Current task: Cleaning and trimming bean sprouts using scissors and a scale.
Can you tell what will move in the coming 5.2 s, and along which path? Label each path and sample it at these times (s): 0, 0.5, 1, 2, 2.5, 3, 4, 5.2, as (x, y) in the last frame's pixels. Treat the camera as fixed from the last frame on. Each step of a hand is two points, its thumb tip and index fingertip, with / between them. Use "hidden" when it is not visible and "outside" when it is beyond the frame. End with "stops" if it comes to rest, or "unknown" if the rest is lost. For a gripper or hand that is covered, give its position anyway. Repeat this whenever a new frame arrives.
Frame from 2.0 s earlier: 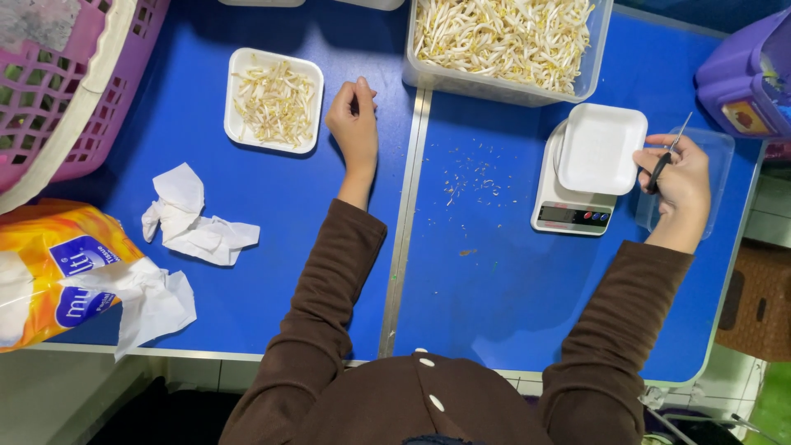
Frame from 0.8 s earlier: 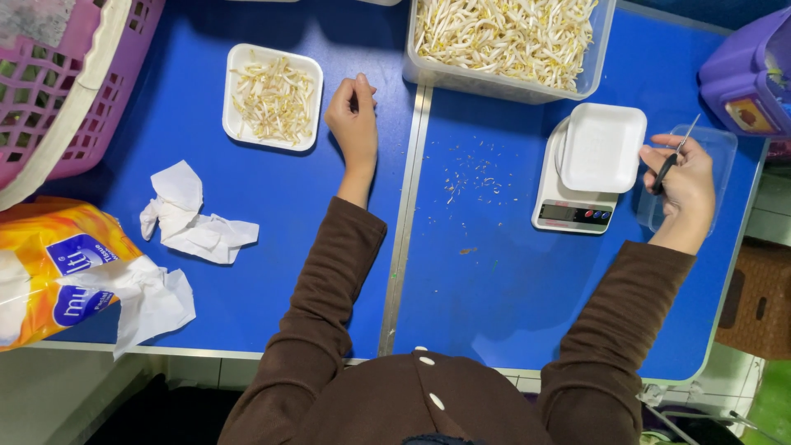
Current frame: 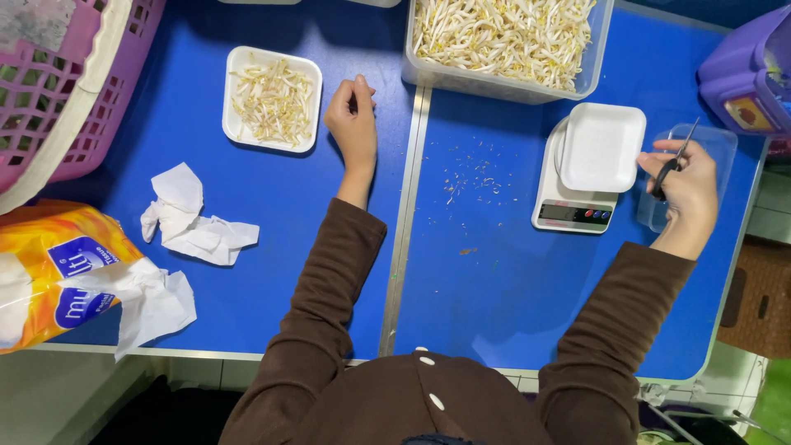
black-handled scissors: (672, 163) (667, 163) (663, 164) (664, 163) (665, 163) (662, 167) (515, 170) (591, 92)
white foam tray, nearly empty: (602, 148) (600, 147) (598, 149) (600, 144) (601, 145) (598, 149) (456, 160) (464, 158)
left hand: (359, 81)/(373, 104) (359, 81)/(371, 104) (358, 80)/(372, 102) (358, 80)/(372, 102) (358, 80)/(372, 102) (358, 80)/(372, 102) (361, 80)/(375, 104) (411, 79)/(404, 81)
right hand: (640, 157)/(654, 149) (634, 162)/(647, 150) (629, 159)/(642, 150) (630, 157)/(643, 148) (631, 158)/(644, 149) (628, 163)/(641, 153) (493, 169)/(502, 156) (552, 74)/(580, 50)

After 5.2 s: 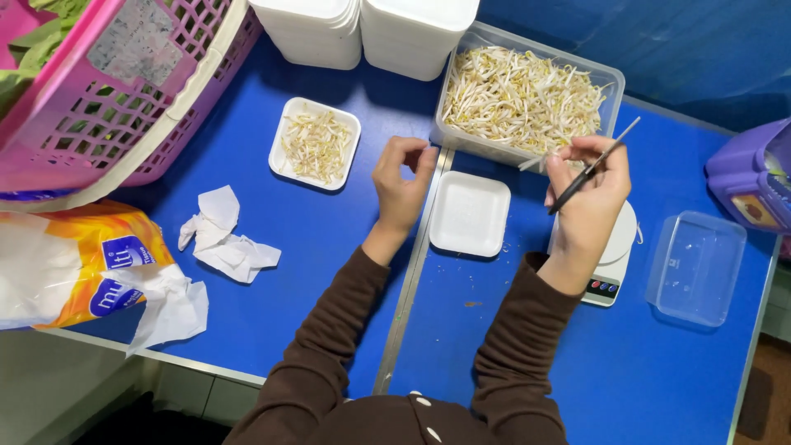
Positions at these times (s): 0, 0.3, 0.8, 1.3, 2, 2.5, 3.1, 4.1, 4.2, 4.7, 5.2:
black-handled scissors: (586, 174) (560, 192) (564, 206) (513, 216) (526, 215) (522, 216) (521, 225) (494, 264) (495, 251) (501, 224) (514, 220)
white foam tray, nearly empty: (470, 215) (470, 215) (470, 215) (470, 215) (470, 215) (469, 213) (466, 218) (440, 255) (442, 244) (457, 218) (465, 215)
bean sprout: (534, 162) (521, 174) (497, 170) (496, 166) (491, 159) (466, 148) (461, 150) (463, 147) (465, 150) (484, 165) (490, 169)
left hand: (433, 145)/(427, 146) (528, 191)/(533, 162) (501, 168)/(500, 162) (492, 167)/(481, 166) (484, 160)/(474, 162) (460, 150)/(445, 155) (454, 153)/(439, 154) (459, 151)/(444, 153) (460, 153)/(445, 155) (475, 166)/(468, 167) (481, 169)/(474, 170)
right hand: (553, 156)/(577, 140) (523, 175)/(544, 157) (526, 190)/(546, 170) (469, 236)/(496, 208) (480, 224)/(506, 196) (506, 216)/(517, 213) (498, 224)/(507, 220) (474, 262)/(483, 258) (475, 249)/(484, 245) (483, 221)/(494, 217) (494, 218)/(503, 213)

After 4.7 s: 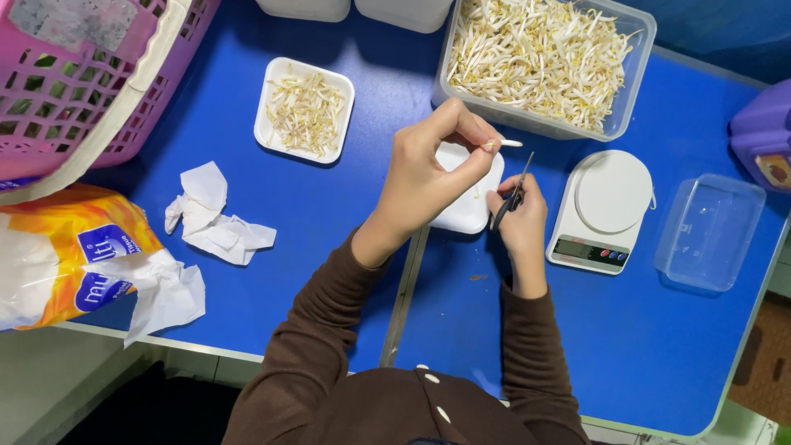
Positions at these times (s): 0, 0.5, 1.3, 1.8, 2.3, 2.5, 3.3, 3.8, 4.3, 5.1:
black-handled scissors: (512, 197) (526, 192) (694, 212) (707, 215) (700, 206) (700, 205) (587, 221) (527, 225) stops
white foam tray, nearly empty: (465, 192) (474, 189) (629, 192) (633, 184) stops
bean sprout: (504, 143) (515, 146) (510, 138) (521, 139) (523, 138) (524, 139) (551, 190) (544, 170) (542, 171) (532, 164)
left hand: (492, 144)/(485, 146) (499, 146)/(492, 148) (490, 145)/(480, 151) (497, 146)/(483, 151) (499, 144)/(484, 150) (499, 144)/(483, 153) (525, 195)/(519, 195) (518, 179)/(507, 185) (519, 180)/(507, 186) (508, 175)/(499, 181)
right hand: (492, 193)/(504, 188) (503, 190)/(513, 183) (661, 204)/(677, 201) (677, 204)/(692, 203) (671, 191)/(686, 191) (672, 188)/(686, 190) (537, 200)/(568, 196) (487, 243)/(502, 198) (487, 247)/(499, 204) (484, 239)/(539, 177)

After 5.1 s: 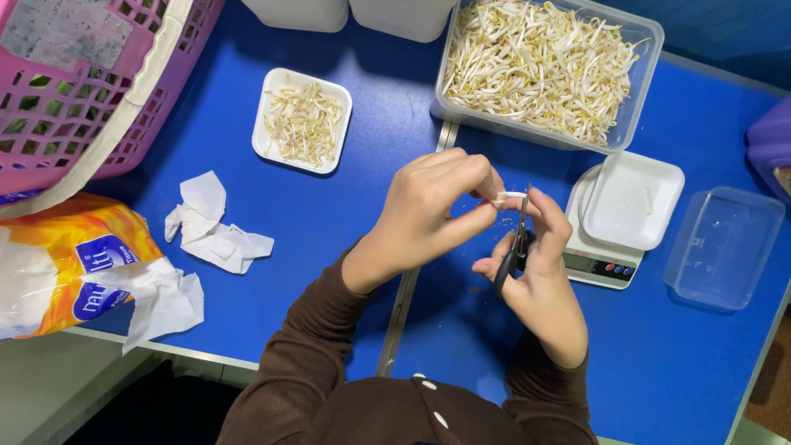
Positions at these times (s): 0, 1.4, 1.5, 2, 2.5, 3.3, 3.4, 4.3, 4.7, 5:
black-handled scissors: (515, 247) (569, 252) (568, 250) (610, 240) (744, 235) (690, 207) (708, 216) (594, 92) (588, 79) (538, 258)
bean sprout: (510, 195) (514, 238) (517, 239) (559, 224) (633, 208) stops
left hand: (496, 197)/(486, 203) (511, 227)/(493, 233) (511, 235)/(516, 237) (512, 243)/(524, 219) (518, 245)/(515, 227) (530, 246)/(523, 227) (529, 247)/(522, 227) (520, 258)/(510, 241) (507, 265)/(497, 245) (496, 252)/(499, 200)
right hand: (476, 258)/(533, 196) (524, 238)/(573, 209) (522, 238)/(576, 204) (569, 224)/(620, 193) (743, 224)/(767, 207) (689, 217)/(687, 199) (709, 220)/(709, 203) (580, 95)/(584, 76) (583, 77)/(586, 58) (505, 235)/(520, 218)

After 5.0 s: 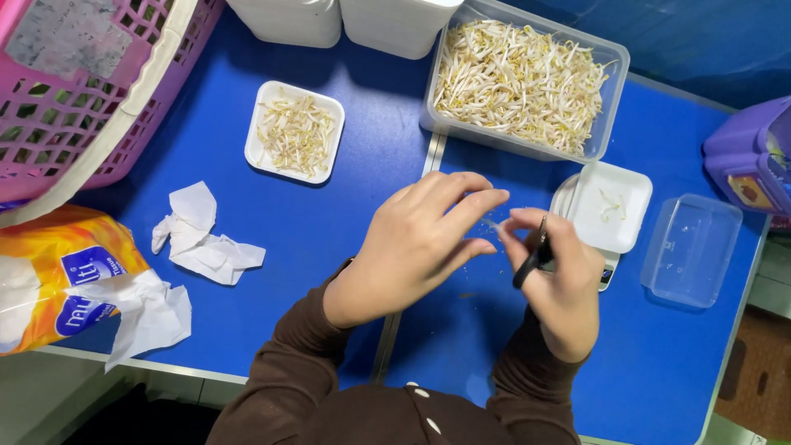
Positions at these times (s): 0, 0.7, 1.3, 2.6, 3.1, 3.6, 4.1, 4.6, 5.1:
black-handled scissors: (535, 253) (506, 279) (517, 272) (556, 272) (625, 259) (676, 219) (594, 125) (603, 126) (584, 226)
bean sprout: (494, 226) (510, 225) (501, 230) (507, 264) hidden hidden hidden hidden hidden
left hand: (500, 245)/(501, 197) (496, 222)/(489, 228) (499, 228)/(492, 235) (508, 254)/(489, 258) (502, 259)/(522, 234) (512, 262)/(510, 246) (514, 262)/(506, 254) (518, 275)/(505, 256) (505, 260)/(515, 223)
right hand: (503, 233)/(517, 216) (479, 306)/(488, 267) (482, 282)/(494, 249) (511, 269)/(568, 232) (585, 239)/(650, 211) (656, 206)/(701, 185) (583, 140)/(603, 106) (608, 122)/(622, 100) (542, 214)/(582, 189)

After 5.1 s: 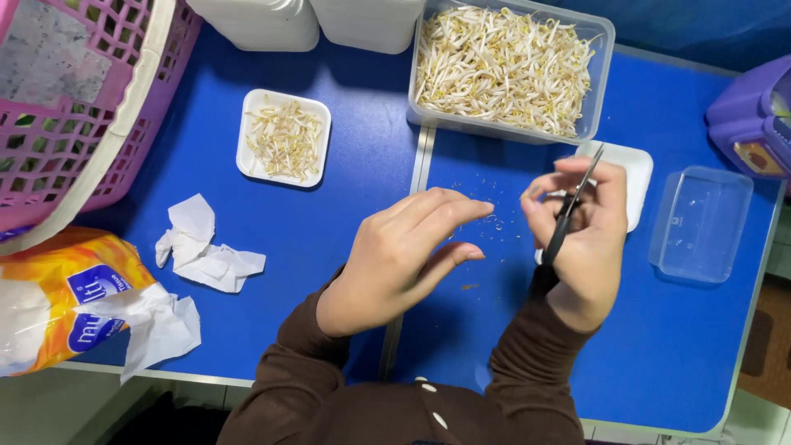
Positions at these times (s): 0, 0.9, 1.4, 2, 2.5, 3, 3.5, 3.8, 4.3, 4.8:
black-handled scissors: (569, 208) (560, 257) (670, 218) (659, 219) (534, 225) (439, 178) (517, 251) (506, 265) stops
white foam tray, nearly empty: (622, 183) (622, 183) (606, 185) (606, 184) (472, 194) (370, 171) (376, 167) stops
bean sprout: (529, 194) (477, 228) (464, 233) (459, 230) (442, 220) (436, 217) (474, 217) (487, 221) (488, 220) hidden
left hand: (482, 249)/(489, 211) (474, 235)/(486, 216) (467, 236)/(477, 224) (462, 233)/(470, 224) (451, 229)/(453, 205) (440, 226)/(447, 201) (469, 225)/(491, 192) (480, 232)/(501, 191) (476, 232)/(504, 193) (496, 251)/(508, 197)
right hand: (526, 199)/(564, 170) (513, 247)/(579, 207) (642, 207)/(676, 199) (634, 212)/(659, 201) (510, 217)/(532, 195) (436, 186)/(440, 173) (480, 268)/(500, 243) (472, 289)/(492, 260) stops

